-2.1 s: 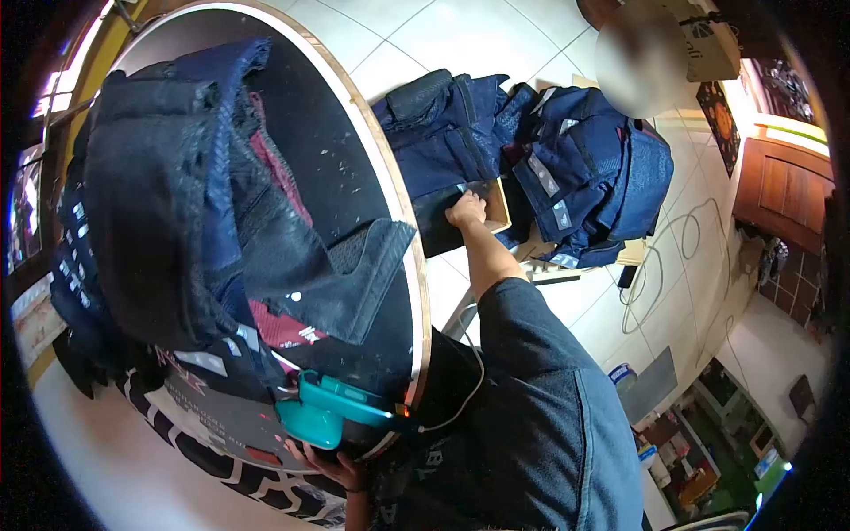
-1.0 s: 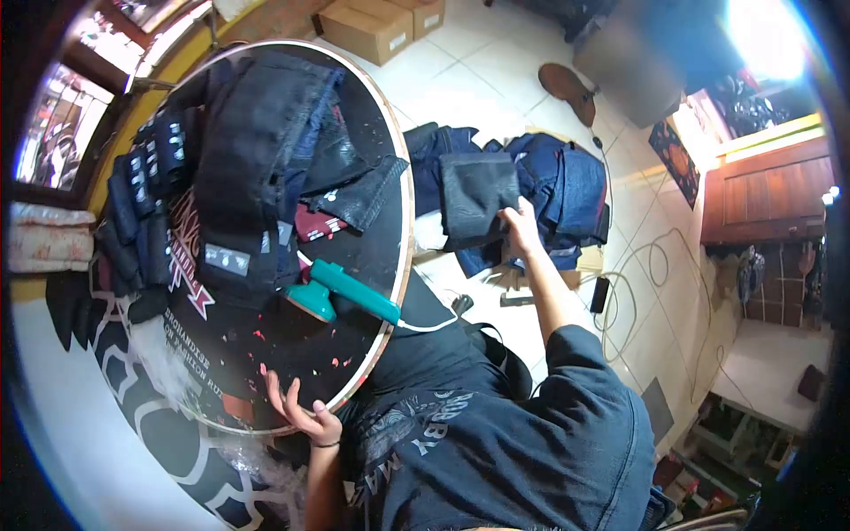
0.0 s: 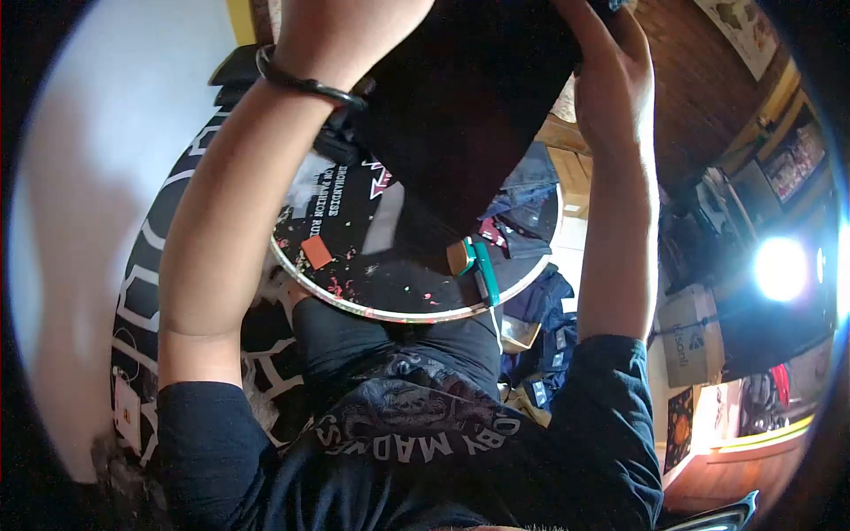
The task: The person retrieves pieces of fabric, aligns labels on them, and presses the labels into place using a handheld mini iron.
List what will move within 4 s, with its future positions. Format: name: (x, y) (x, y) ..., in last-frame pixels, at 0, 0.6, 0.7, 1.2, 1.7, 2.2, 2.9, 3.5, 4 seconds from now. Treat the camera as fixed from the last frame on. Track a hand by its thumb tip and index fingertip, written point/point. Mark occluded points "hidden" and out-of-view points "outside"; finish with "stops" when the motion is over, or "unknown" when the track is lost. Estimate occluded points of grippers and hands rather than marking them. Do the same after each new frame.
black folded fabric with label: (465, 100) (417, 173) (416, 162) (404, 233) (377, 232) (377, 232) (374, 227) (376, 237) (379, 239)
small orange rectangular pad: (316, 251) (316, 251) (316, 251) (316, 251) (316, 251) (315, 251) (365, 312) hidden hidden
left hand: outside (376, 114)/(381, 79) (382, 158)/(371, 123) (382, 257)/(376, 232) (336, 240)/(333, 225) (319, 246)/(308, 234) (341, 293)/(356, 291) (359, 277)/(370, 278) (359, 286)/(368, 285)
right hand: outside (447, 72)/(444, 65) (440, 133)/(439, 113) (406, 215)/(415, 182) (410, 265)/(406, 245) (408, 300)/(422, 289) (411, 273)/(415, 267) (411, 294)/(416, 285) (413, 292)/(417, 283)

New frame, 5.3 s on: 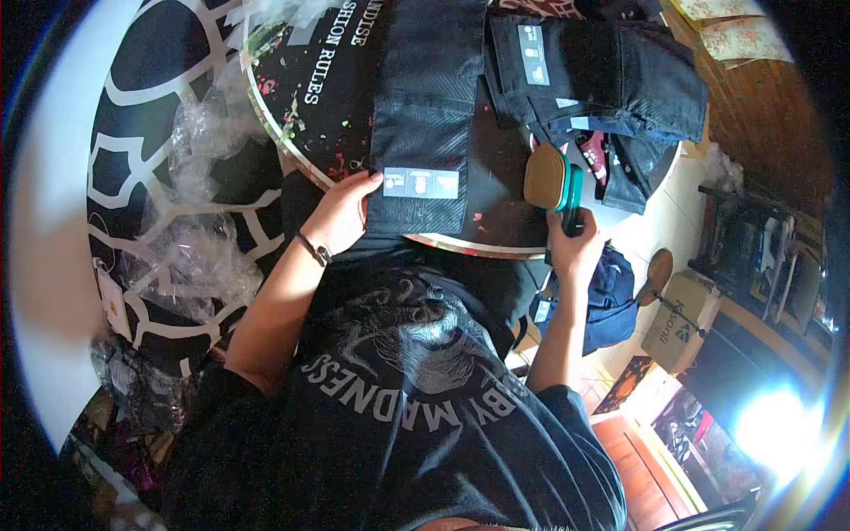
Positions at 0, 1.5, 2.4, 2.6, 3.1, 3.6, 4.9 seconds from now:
black folded fabric with label: (425, 113) (425, 92) stops
teal handheld mini iron: (558, 187) (409, 180) stops
right hand: (550, 216)/(575, 209) (413, 214)/(446, 174) stops

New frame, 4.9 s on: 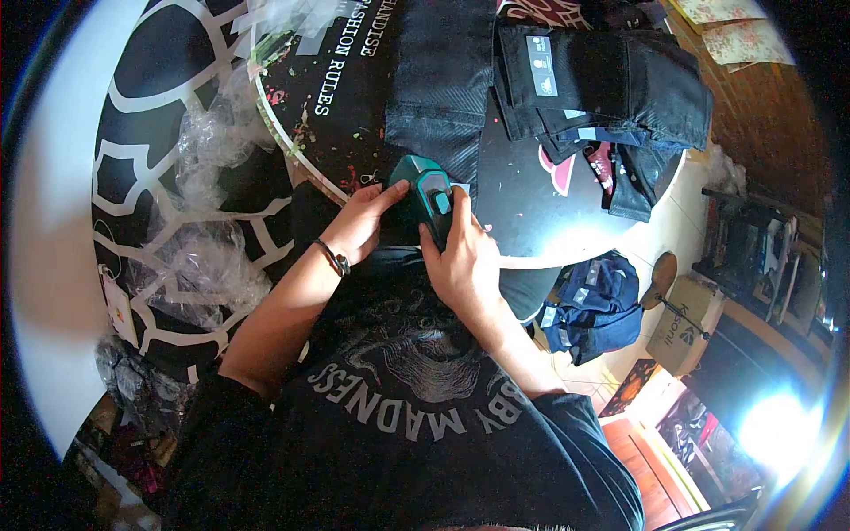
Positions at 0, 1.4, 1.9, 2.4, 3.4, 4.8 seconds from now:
teal handheld mini iron: (425, 194) (501, 201) (486, 204) (463, 202) stops
left hand: (401, 182)/(412, 192) (405, 205)/(428, 185) (396, 220)/(425, 194) (387, 210)/(422, 192) (396, 201)/(428, 193) (394, 204)/(426, 190)
right hand: (428, 229)/(461, 187) (498, 233)/(525, 210) (485, 235)/(518, 204) (464, 233)/(499, 200) stops

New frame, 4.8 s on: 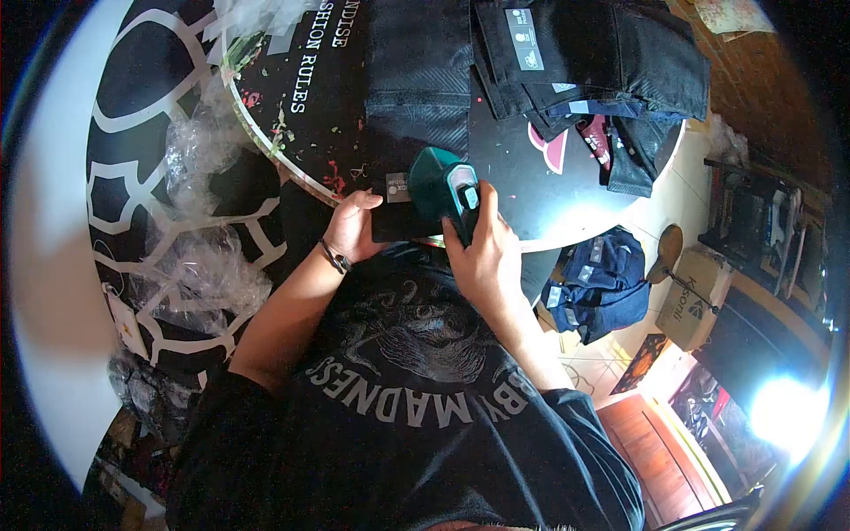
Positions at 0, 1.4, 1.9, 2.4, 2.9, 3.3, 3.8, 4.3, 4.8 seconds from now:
teal handheld mini iron: (446, 189) (533, 183) (519, 189) (502, 186) (487, 181) (482, 183) (515, 176) (473, 180) (471, 183)
left hand: (376, 197)/(410, 179) (358, 183)/(417, 168) (394, 207)/(427, 182) (380, 207)/(426, 181) (398, 215)/(434, 187) (391, 204)/(433, 179) (392, 215)/(433, 188) (386, 204)/(428, 177) (357, 170)/(424, 166)
right hand: (452, 224)/(484, 183) (529, 214)/(544, 197) (519, 216)/(539, 194) (503, 215)/(530, 190) (487, 208)/(524, 177) (484, 213)/(518, 179) (513, 204)/(550, 175) (477, 209)/(508, 175) (472, 218)/(509, 183)

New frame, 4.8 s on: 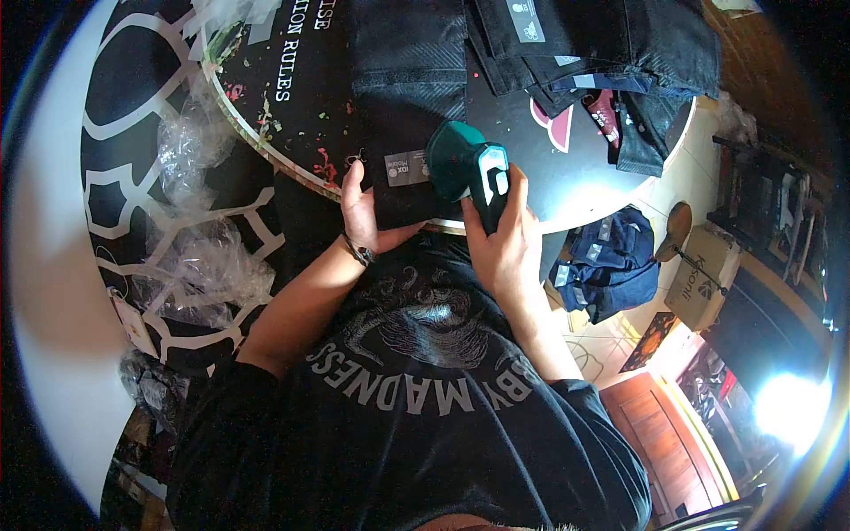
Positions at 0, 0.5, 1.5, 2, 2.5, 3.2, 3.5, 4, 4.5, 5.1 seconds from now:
black folded fabric with label: (410, 93) (411, 92) (411, 89) (409, 88) (409, 85) (407, 67) (407, 67) (398, 61) (397, 39) (653, 17)
teal handheld mini iron: (469, 166) (469, 165) (468, 164) (467, 164) (467, 166) (566, 159) (562, 153) (557, 154) (560, 149) (564, 151)
small orange rectangular pad: hidden hidden hidden hidden hidden (336, 200) (277, 140) (279, 121) (281, 102) (281, 102)
left hand: (347, 157)/(419, 149) (346, 154)/(422, 148) (348, 154)/(426, 150) (354, 152)/(429, 149) (356, 155)/(428, 153) (336, 195)/(345, 181) (274, 138)/(263, 112) outside outside unknown
right hand: (471, 203)/(510, 165) (471, 202)/(508, 163) (469, 199)/(505, 160) (467, 198)/(504, 160) (468, 200)/(505, 163) (579, 180)/(589, 172) (579, 176)/(594, 164) (583, 173)/(598, 154) (594, 172)/(604, 151) (609, 185)/(615, 165)

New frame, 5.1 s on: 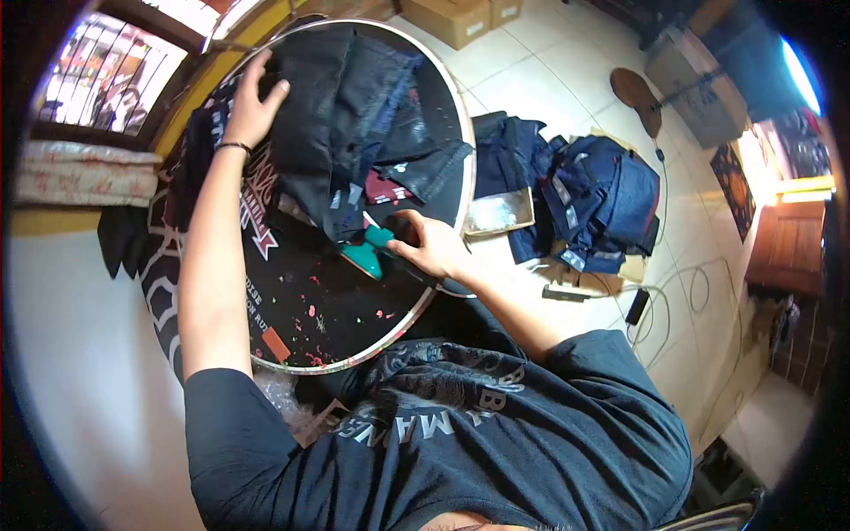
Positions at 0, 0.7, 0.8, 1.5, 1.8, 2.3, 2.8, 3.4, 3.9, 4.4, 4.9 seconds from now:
black folded fabric with label: (308, 126) (326, 111) stops
navy patterned folded fabric with label: (501, 170) (501, 170) (501, 170) (500, 161) (529, 139) (377, 261) (185, 429) (262, 340) (290, 321) stops
left hand: (282, 80)/(269, 56) (370, 286)/(333, 264) (372, 295)/(331, 283) (373, 289)/(330, 283) (364, 301)/(327, 284) (368, 354)/(344, 298) (198, 469)/(139, 437) (158, 336)/(128, 324) (227, 510)/(214, 492) (223, 518)/(211, 509) (243, 505)/(236, 503)
right hand: (392, 246)/(403, 216) (502, 198)/(510, 197) (496, 191)/(506, 192) (506, 170)/(513, 167) (540, 145)/(554, 128) (422, 301)/(397, 271) (338, 520)/(317, 481) (211, 329)/(201, 297) (279, 456)/(241, 416) (314, 482)/(272, 441) (329, 345)/(295, 319)

